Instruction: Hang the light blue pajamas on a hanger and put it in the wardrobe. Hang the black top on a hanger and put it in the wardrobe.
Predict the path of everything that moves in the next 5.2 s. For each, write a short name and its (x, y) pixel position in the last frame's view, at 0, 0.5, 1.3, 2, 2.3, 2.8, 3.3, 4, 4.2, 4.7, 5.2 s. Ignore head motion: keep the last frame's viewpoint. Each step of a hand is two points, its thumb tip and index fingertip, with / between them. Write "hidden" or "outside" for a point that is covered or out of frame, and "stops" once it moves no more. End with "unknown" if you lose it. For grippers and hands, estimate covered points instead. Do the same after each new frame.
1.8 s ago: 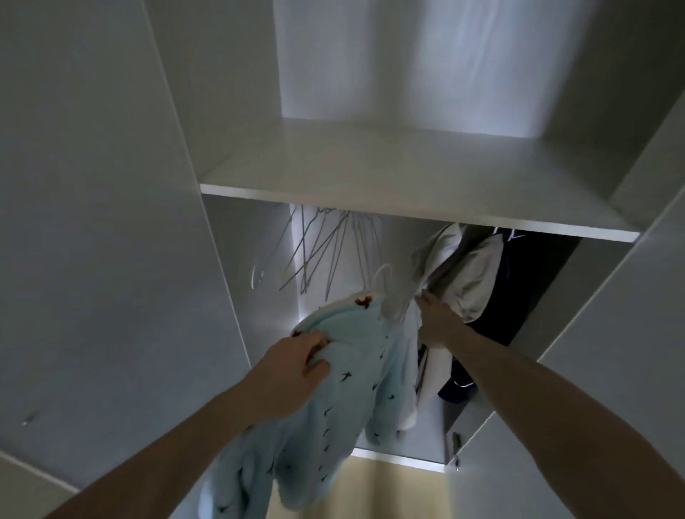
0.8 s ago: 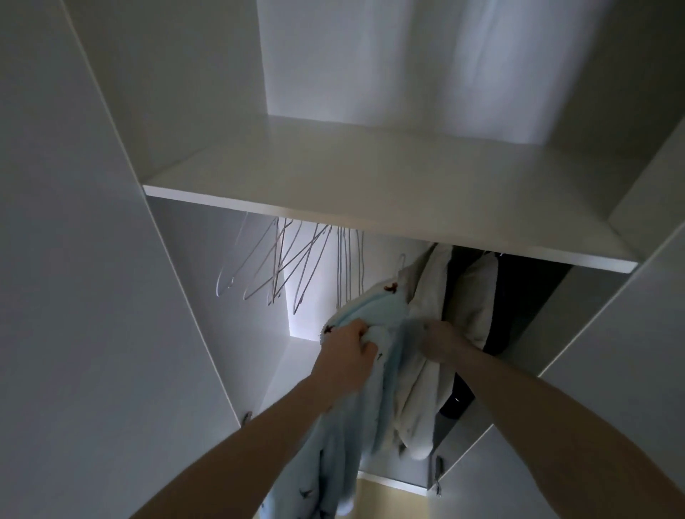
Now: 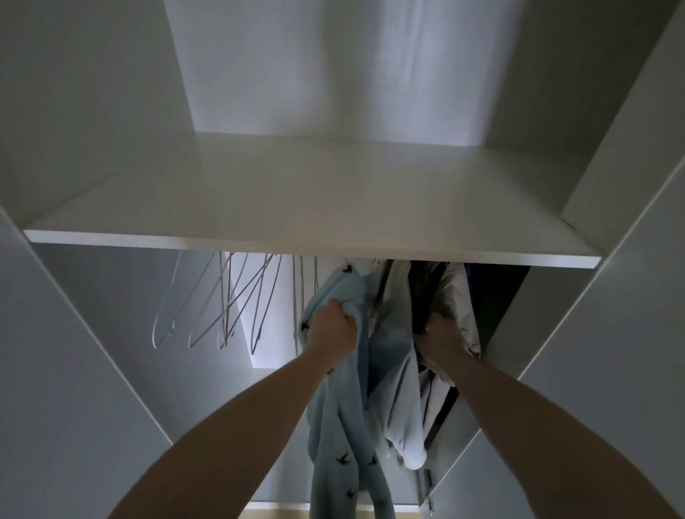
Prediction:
light blue pajama top: (340, 391) (314, 387) (364, 379) (331, 369) (331, 369) (331, 369) (331, 369) (331, 369) (331, 369) (331, 369) hidden
white wire hanger: hidden hidden hidden hidden hidden (304, 302) (304, 308) (349, 371) outside hidden hidden
white garment: (398, 369) (366, 371) (403, 379) (366, 392) (366, 392) (366, 392) (366, 392) (366, 392) (366, 392) (366, 392) hidden
left hand: (346, 308)/(345, 318) (341, 293)/(344, 297) (376, 282)/(376, 281) (315, 319)/(317, 305) (267, 323)/(260, 297) (295, 329)/(299, 319) (253, 343)/(263, 331) (296, 382)/(302, 369) (345, 444)/(358, 415) unknown
right hand: (415, 330)/(429, 329) (374, 319)/(382, 324) (411, 324)/(412, 329) (388, 328)/(382, 321) (341, 337)/(338, 326) (319, 319)/(313, 321) (306, 298)/(297, 301) (376, 457)/(360, 456) outside unknown

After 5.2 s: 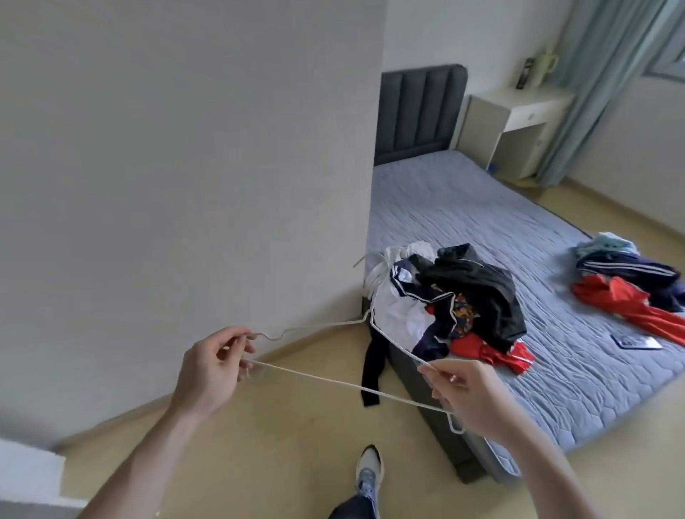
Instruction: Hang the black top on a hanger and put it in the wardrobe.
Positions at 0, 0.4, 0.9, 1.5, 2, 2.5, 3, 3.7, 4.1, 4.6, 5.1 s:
black top with patterned sleeve: (476, 294) (476, 294) (476, 294) (476, 294) (488, 293) (513, 265) (559, 294) (579, 306) (547, 301) (521, 299) (539, 305)
white wire hanger: (362, 348) (469, 291) (560, 259) (556, 249) (548, 271) (574, 247) (576, 233) (606, 168) (626, 166) (620, 211) (631, 217)
left hand: (242, 338)/(257, 338) (382, 272)/(393, 272) (465, 258)/(466, 255) (520, 297)/(518, 295) (511, 289)/(506, 286) (539, 233)/(544, 225) (603, 214)/(605, 196) outside/(619, 310) (555, 303)/(567, 309) (594, 175)/(582, 193) (650, 138)/(622, 164)
right hand: (428, 370)/(422, 380) (514, 313)/(510, 317) (590, 274)/(586, 282) (579, 262)/(577, 268) (566, 287)/(563, 291) (580, 281)/(595, 271) (610, 272)/(612, 272) (601, 205)/(630, 202) (615, 198)/(644, 199) (610, 262)/(636, 255) (626, 304)/(629, 277)

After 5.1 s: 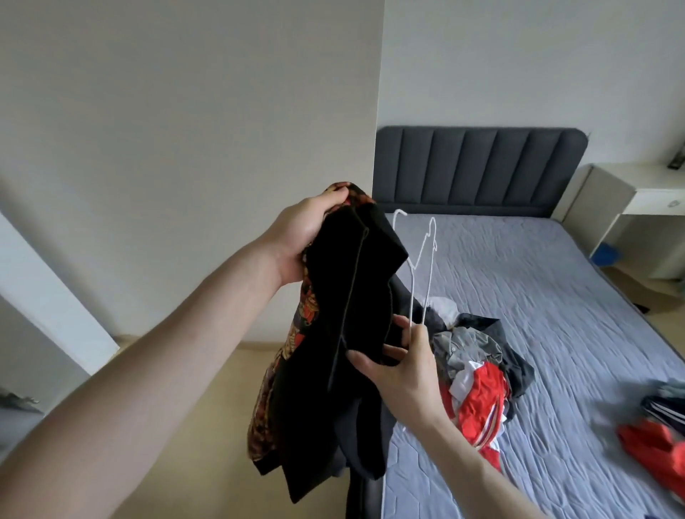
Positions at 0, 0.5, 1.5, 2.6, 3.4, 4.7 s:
black top with patterned sleeve: (334, 342) (352, 365) (367, 375) (338, 302) (333, 319) (329, 411)
white wire hanger: (420, 284) (502, 233) (403, 210) (478, 220) (373, 324) (377, 242)
left hand: (351, 194)/(361, 218) (300, 231)/(270, 259) (318, 386)/(311, 361) (286, 206)/(287, 223) (321, 159)/(328, 145) (210, 447)/(220, 439)
right hand: (351, 357)/(390, 340) (467, 295)/(469, 288) (380, 250)/(396, 240) (451, 245)/(455, 240) (308, 391)/(338, 363) (354, 284)/(385, 290)

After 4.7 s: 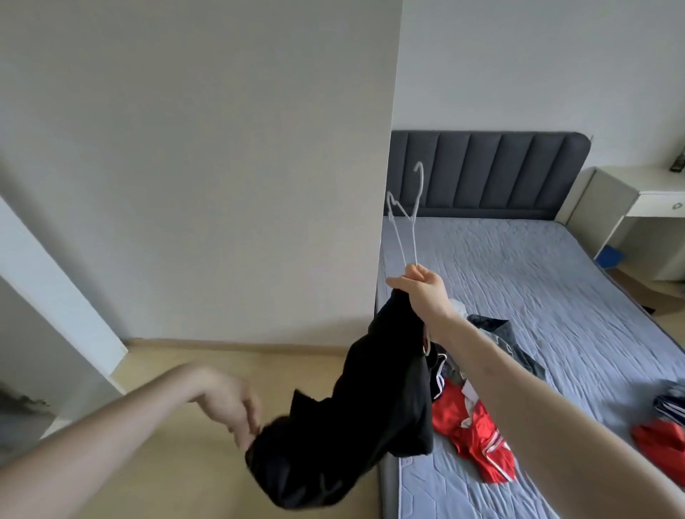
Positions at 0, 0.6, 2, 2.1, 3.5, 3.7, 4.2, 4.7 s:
black top with patterned sleeve: (364, 407) (434, 414) (427, 402) (428, 402) (293, 367) (302, 371) (314, 378) (296, 356)
white wire hanger: (409, 241) (425, 232) (440, 231) (450, 232) (388, 296) (398, 265) (400, 282) (391, 272)
left hand: (252, 441)/(259, 435) (387, 365)/(397, 353) (410, 453)/(400, 460) (395, 441)/(377, 447) (287, 267)/(289, 272) (274, 254)/(279, 260) (282, 250)/(287, 255) (284, 221)/(291, 225)
right hand: (385, 282)/(418, 287) (423, 307)/(462, 295) (425, 304)/(465, 296) (434, 304)/(474, 297) (430, 305)/(430, 333) (439, 275)/(436, 306) (443, 287)/(446, 324) (432, 278)/(445, 326)

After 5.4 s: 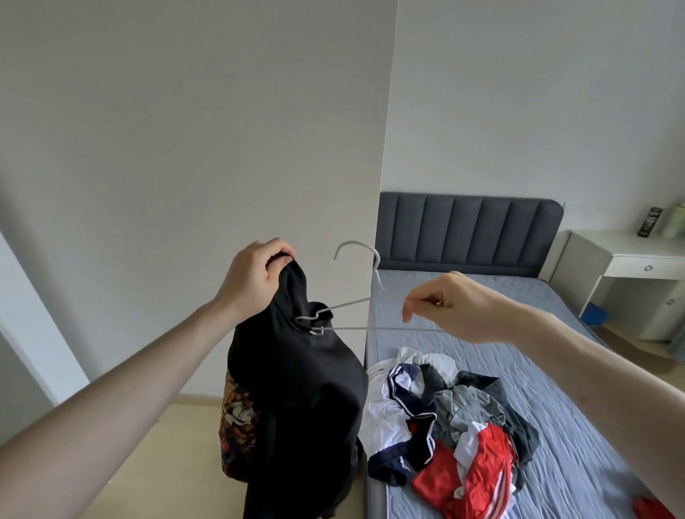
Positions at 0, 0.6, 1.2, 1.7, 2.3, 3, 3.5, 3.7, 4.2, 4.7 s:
black top with patterned sleeve: (298, 396) (311, 405) (340, 384) (323, 393) (302, 381) (338, 380) (336, 367) (300, 367) (29, 426) outside
white wire hanger: (375, 310) (386, 312) (392, 325) (375, 295) (341, 279) (345, 290) (297, 293) (252, 300) outside outside
left hand: (283, 257)/(292, 260) (320, 278)/(327, 282) (342, 287)/(350, 276) (318, 264)/(309, 270) (280, 253)/(271, 262) (295, 296)/(276, 308) (241, 295)/(225, 317) (189, 314)/(179, 339) outside outside
right hand: (409, 300)/(405, 321) (415, 309)/(402, 318) (405, 313)/(398, 332) (465, 345)/(454, 334) (391, 354)/(398, 353) (336, 330)/(319, 326) (364, 292)/(361, 297) (317, 303)/(339, 317) (61, 350)/(101, 357) outside

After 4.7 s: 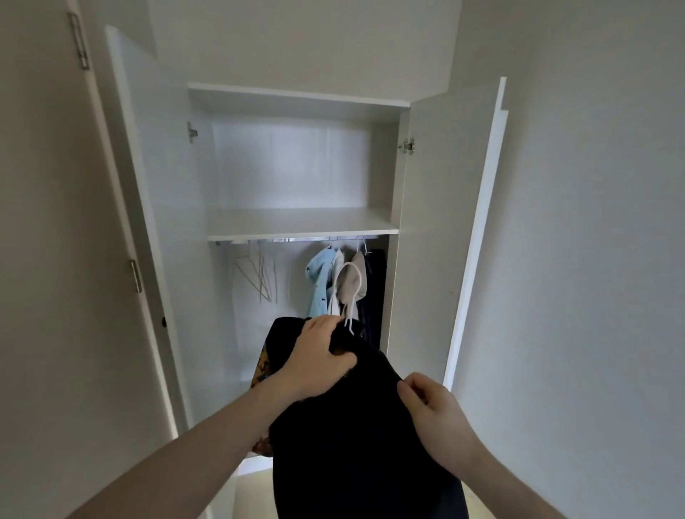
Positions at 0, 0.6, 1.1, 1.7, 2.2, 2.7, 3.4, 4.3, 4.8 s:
black top with patterned sleeve: (353, 428) (339, 332) (319, 313) (292, 310) (305, 301) (305, 301) (312, 297) (296, 298) (297, 301)
white wire hanger: (351, 324) (335, 271) (320, 259) (307, 259) (309, 248) (305, 254) (313, 255) hidden hidden
left hand: (351, 353)/(351, 333) (333, 285)/(341, 280) (286, 250)/(297, 243) (268, 228)/(269, 223) (265, 230)/(261, 226) (286, 269)/(287, 268) (290, 277)/(282, 273) (275, 281)/(272, 282) (273, 275)/(274, 279)
right hand: (400, 383)/(405, 408) (360, 315)/(359, 316) (332, 298)/(334, 298) (314, 288)/(313, 287) (317, 272)/(316, 275) (319, 279)/(317, 283) (330, 281)/(326, 282) (313, 266)/(312, 269) (309, 274)/(313, 275)

